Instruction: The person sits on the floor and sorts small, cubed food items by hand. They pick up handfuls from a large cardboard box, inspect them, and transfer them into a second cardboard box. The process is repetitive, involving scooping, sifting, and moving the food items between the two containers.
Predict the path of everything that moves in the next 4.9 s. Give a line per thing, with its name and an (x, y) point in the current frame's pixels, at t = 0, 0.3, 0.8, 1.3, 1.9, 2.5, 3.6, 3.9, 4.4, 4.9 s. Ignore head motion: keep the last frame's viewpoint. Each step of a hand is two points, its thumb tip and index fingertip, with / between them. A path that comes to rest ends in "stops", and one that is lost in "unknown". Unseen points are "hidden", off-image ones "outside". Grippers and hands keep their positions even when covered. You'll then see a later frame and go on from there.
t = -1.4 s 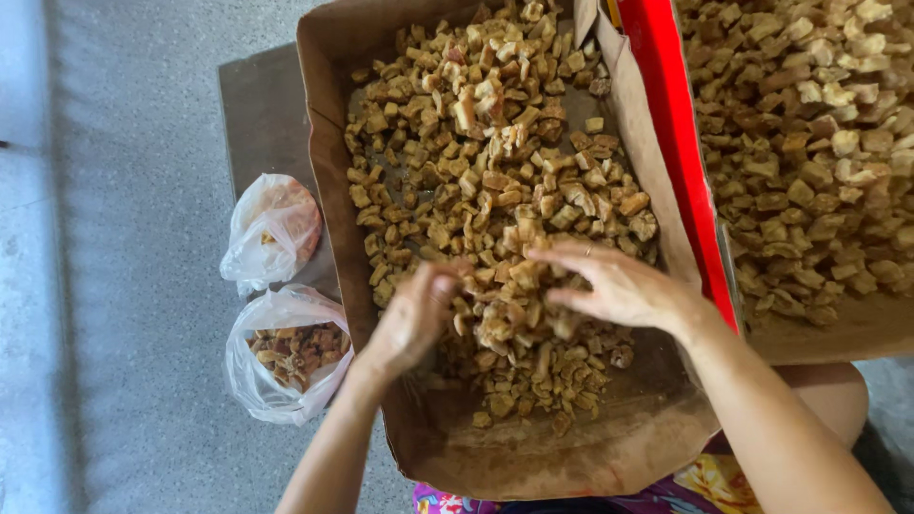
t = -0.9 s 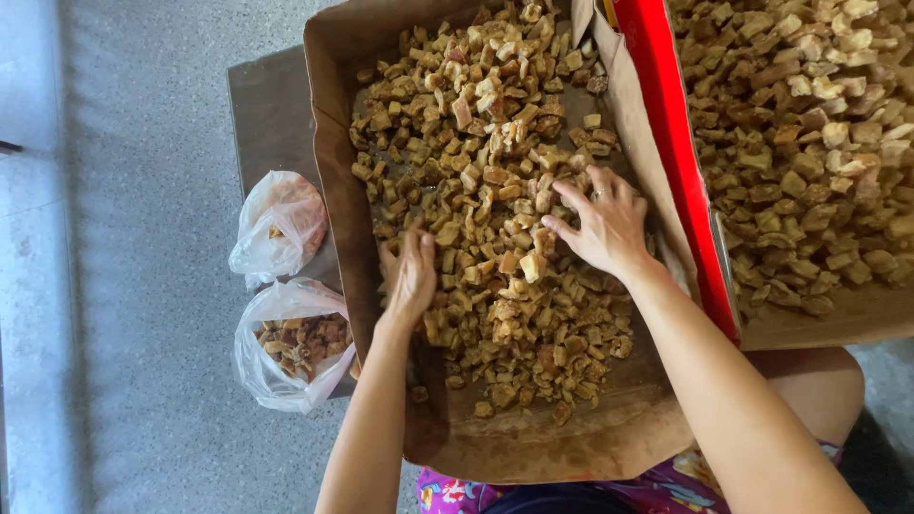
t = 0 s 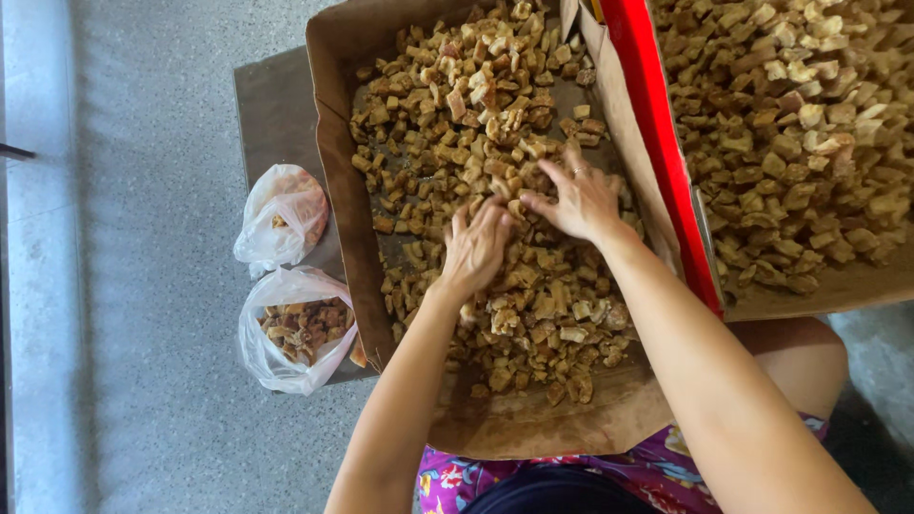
clump of golden food cubes: (504, 317) (504, 317) (504, 317) (504, 317) (504, 317) (504, 317) hidden hidden (519, 289) (541, 289)
small brown food piece: hidden hidden (460, 308) (451, 310) (283, 351) hidden hidden hidden hidden hidden
left hand: (502, 217)/(501, 216) (518, 271)/(521, 263) (432, 294)/(456, 289) (456, 318)/(451, 295) (295, 355)/(279, 339) (392, 311)/(392, 293) (514, 272)/(497, 243) (468, 271)/(462, 243) (504, 305)/(508, 275) (536, 300)/(536, 286)
right hand: (525, 206)/(545, 163) (528, 263)/(530, 229) (590, 282)/(588, 261) (579, 291)/(575, 274) (577, 292)/(573, 275) (576, 291)/(568, 269) (620, 273)/(627, 256) (613, 268)/(620, 255) (590, 294)/(575, 269) (562, 302)/(549, 282)

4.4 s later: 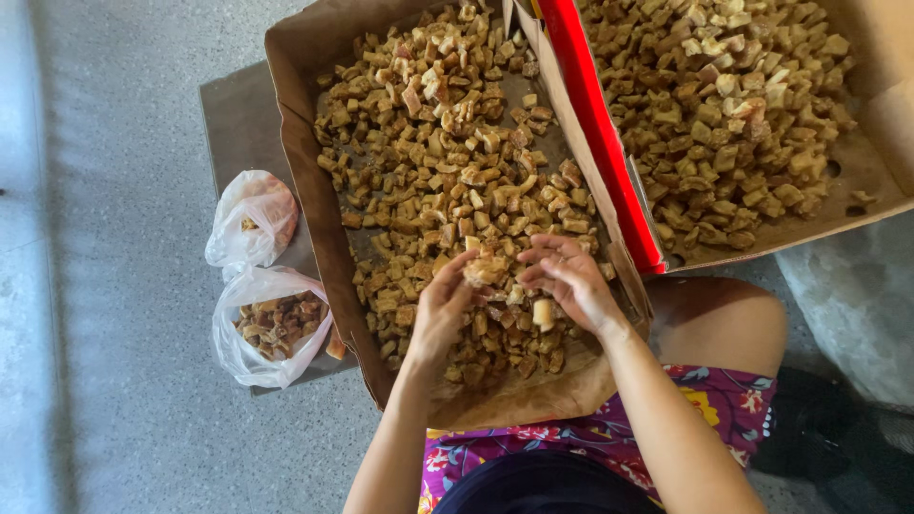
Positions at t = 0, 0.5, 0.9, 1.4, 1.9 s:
clump of golden food cubes: (486, 270) (507, 270) (509, 267) (517, 262) (517, 266)
left hand: (469, 283)/(472, 256) (501, 277)/(501, 266) (496, 278)/(497, 264) (492, 278)/(496, 262) (517, 268)/(509, 256)
right hand: (547, 263)/(533, 243) (523, 275)/(512, 260) (528, 278)/(515, 255) (532, 268)/(524, 243) (527, 284)/(517, 251)

